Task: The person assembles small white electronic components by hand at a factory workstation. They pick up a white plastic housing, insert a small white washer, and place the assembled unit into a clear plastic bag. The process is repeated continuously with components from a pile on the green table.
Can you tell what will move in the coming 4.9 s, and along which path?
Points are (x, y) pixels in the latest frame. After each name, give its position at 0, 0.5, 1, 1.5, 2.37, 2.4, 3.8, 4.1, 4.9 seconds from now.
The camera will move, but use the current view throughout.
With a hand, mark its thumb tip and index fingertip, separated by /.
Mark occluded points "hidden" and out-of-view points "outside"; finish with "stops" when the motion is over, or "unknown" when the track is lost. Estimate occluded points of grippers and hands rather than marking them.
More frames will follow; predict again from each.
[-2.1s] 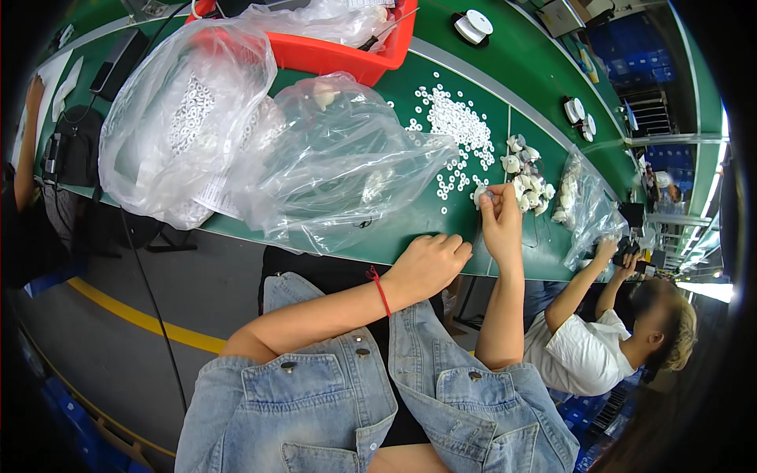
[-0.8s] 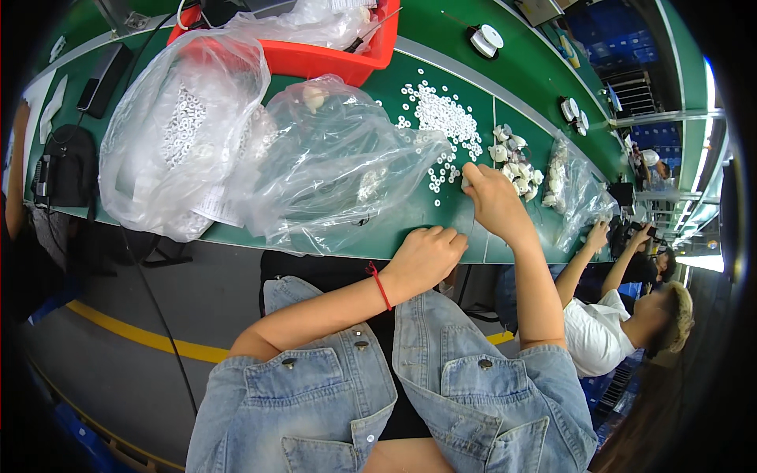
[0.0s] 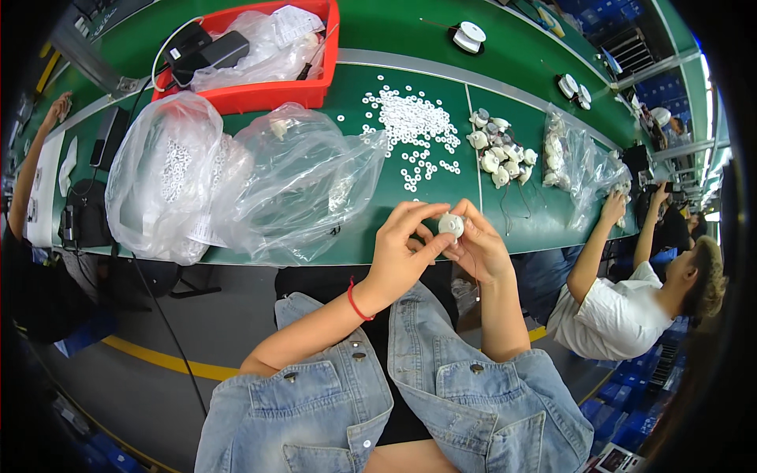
small white motor with wires: (451, 226) (430, 222) (429, 228) (445, 240) (448, 258) (448, 258) (455, 257) (459, 258) (446, 238)
left hand: (448, 237)/(447, 207) (436, 233)/(439, 206) (426, 239)/(436, 210) (426, 245)/(452, 218) (424, 259)/(455, 234) (424, 259)/(456, 234) (435, 262)/(457, 237) (438, 261)/(461, 240) (432, 248)/(443, 224)
right hand: (469, 216)/(456, 218) (449, 215)/(429, 215) (433, 233)/(428, 221) (434, 253)/(446, 221) (434, 269)/(453, 231) (434, 270)/(453, 233) (443, 269)/(455, 233) (447, 268)/(457, 235) (443, 249)/(445, 219)

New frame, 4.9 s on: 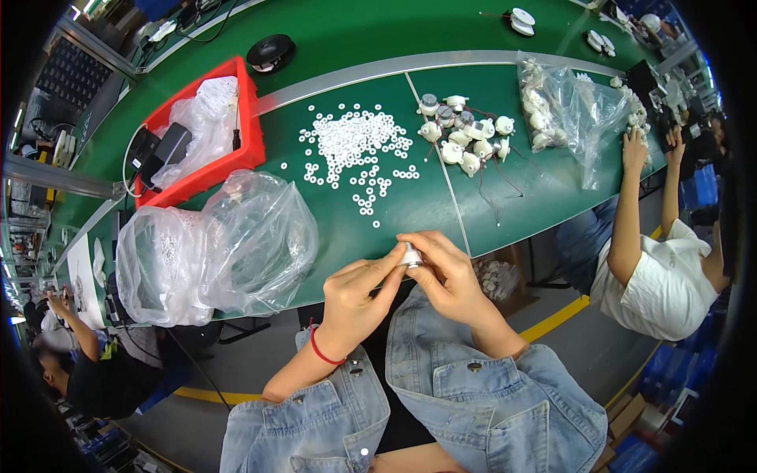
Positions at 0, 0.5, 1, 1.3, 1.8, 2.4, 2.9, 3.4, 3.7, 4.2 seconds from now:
small white motor with wires: (410, 257) (416, 242) (428, 231) (500, 170) (505, 166) stops
small white motor with wires: hidden hidden hidden hidden hidden hidden (257, 296) (353, 276) (372, 268) (386, 265)
clear plastic bag: (257, 242) (257, 242) (257, 242) (257, 242) (251, 236) (258, 222) (253, 212) (261, 236) stops
left hand: (398, 269)/(401, 244) (404, 255)/(406, 227) (410, 243)/(412, 215) (392, 266)/(397, 243) (249, 230)/(248, 218) (250, 220)/(246, 201) (258, 303)/(257, 270) (344, 283)/(349, 239) (363, 274)/(365, 225) (387, 277)/(399, 265)
right hand: (410, 268)/(403, 237) (415, 252)/(410, 224) (433, 237)/(430, 208) (498, 176)/(511, 165) (433, 210)/(433, 199) (298, 258)/(283, 233) (283, 242)/(283, 228) (377, 254)/(366, 240) (373, 282)/(367, 252) (390, 282)/(386, 254)

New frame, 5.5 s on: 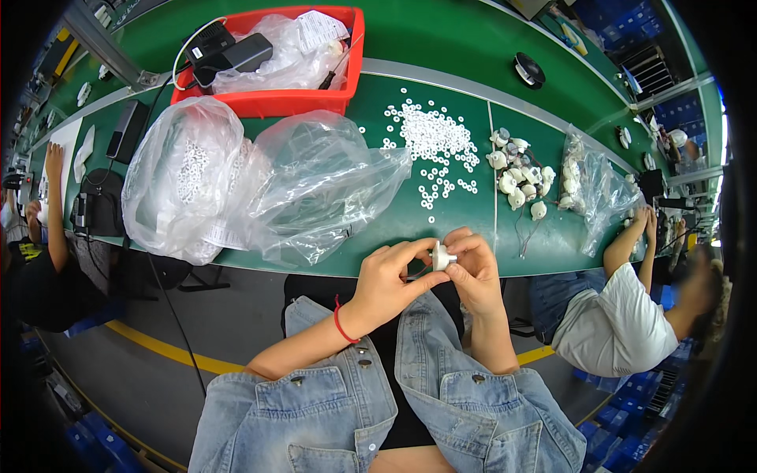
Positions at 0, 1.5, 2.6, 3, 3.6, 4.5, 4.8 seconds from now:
small white motor with wires: (441, 257) (448, 219) (452, 218) (443, 215) (429, 211) (391, 240) (388, 241)
black round disc assembly: (529, 70) (529, 70) (529, 70) (529, 70) (529, 70) (590, 109) (595, 111)
left hand: (443, 276)/(436, 241) (444, 264)/(440, 258) (443, 265)/(436, 265) (443, 263)/(436, 260) (426, 238)/(422, 194) (402, 240)/(406, 223) (398, 240)/(403, 223)
right hand: (449, 267)/(453, 240) (450, 218)/(453, 213) (455, 219)/(458, 211) (443, 226)/(448, 212) (419, 229)/(429, 205) (585, 108)/(580, 130) (587, 111)/(585, 129)

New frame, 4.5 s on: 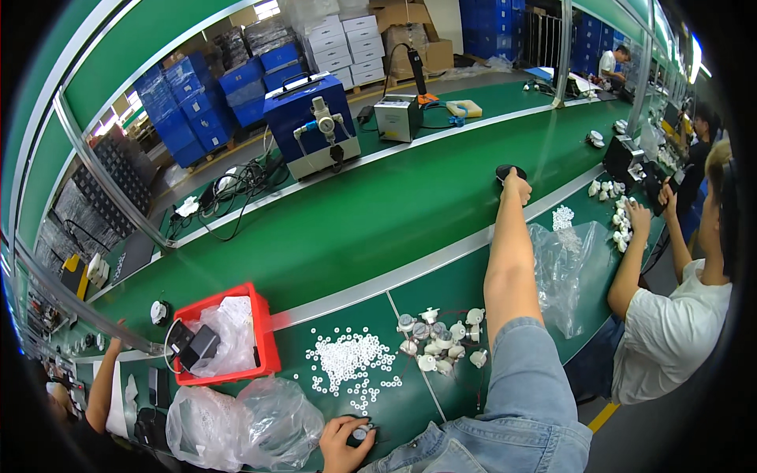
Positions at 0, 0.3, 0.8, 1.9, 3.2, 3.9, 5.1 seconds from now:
small white motor with wires: (357, 435) (357, 436) (371, 424) hidden hidden (371, 417) (386, 436)
black round disc assembly: (510, 175) (513, 172) (509, 143) (170, 407) hidden hidden hidden
left hand: (370, 431)/(364, 421) (369, 431)/(364, 420) (380, 423)/(372, 414) (388, 423)/(375, 395) (390, 427)/(375, 406) (382, 429)/(357, 402) (391, 449)/(381, 426)
right hand: (511, 170)/(524, 192) (515, 171)/(527, 186) (506, 142)/(503, 140) (161, 406)/(167, 409) (256, 438)/(250, 426) (380, 409)/(378, 404) (385, 437)/(381, 433)

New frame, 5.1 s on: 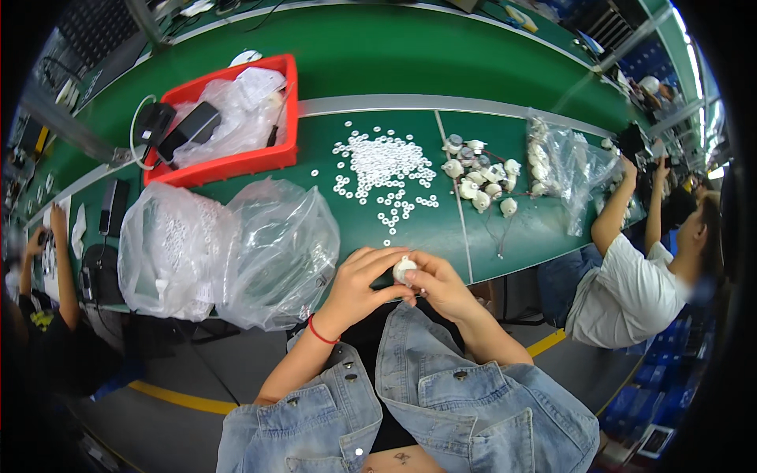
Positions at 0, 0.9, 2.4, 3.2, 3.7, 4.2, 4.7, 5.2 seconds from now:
small white motor with wires: (405, 271) (408, 279) (410, 275) (406, 274) (512, 190) (509, 189) stops
clear plastic bag: (279, 254) (279, 254) (279, 254) (279, 254) (279, 254) (279, 254) (290, 257) (333, 304)
left hand: (407, 289)/(404, 255) (409, 295)/(412, 263) (408, 289)/(410, 262) (401, 284)/(406, 256) (398, 272)/(404, 253) (387, 269)/(397, 258) (285, 273)/(261, 237) (307, 291)/(319, 277)
right hand: (404, 272)/(395, 268) (409, 288)/(407, 271) (414, 282)/(411, 274) (404, 274)/(395, 266) (501, 190)/(519, 185) (513, 181)/(521, 179) (518, 188)/(520, 183) (407, 288)/(420, 251)

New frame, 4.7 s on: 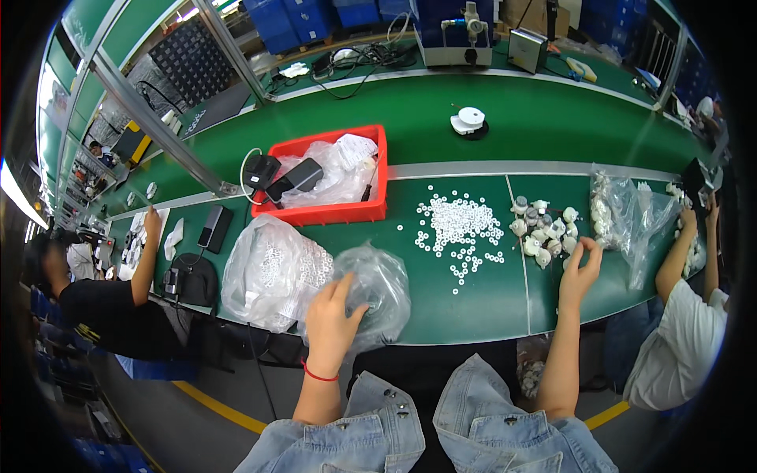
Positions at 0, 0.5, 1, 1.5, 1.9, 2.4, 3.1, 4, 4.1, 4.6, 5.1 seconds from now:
clear plastic bag: (369, 296) (394, 334) (403, 367) (385, 359) (384, 353) (400, 353) (438, 359) (438, 356) (456, 354) (473, 345) (420, 363)
left hand: (362, 309)/(347, 275) (376, 316)/(388, 308) (379, 363)/(400, 350) (350, 354)/(363, 346) (366, 335)/(375, 336) (414, 336)/(419, 333) (454, 389)/(461, 346) (459, 385)/(466, 376) (443, 377)/(447, 374) (407, 316)/(420, 312) (432, 344)/(433, 336)
right hand: (580, 245)/(582, 241) (468, 335)/(482, 302) (446, 354)/(441, 340) (443, 353)/(435, 350) (434, 349)/(432, 342) (416, 380)/(422, 350) (469, 332)/(465, 324) (486, 323)/(492, 311) (504, 317)/(511, 306) (506, 353)/(504, 344) (450, 367)/(445, 340)

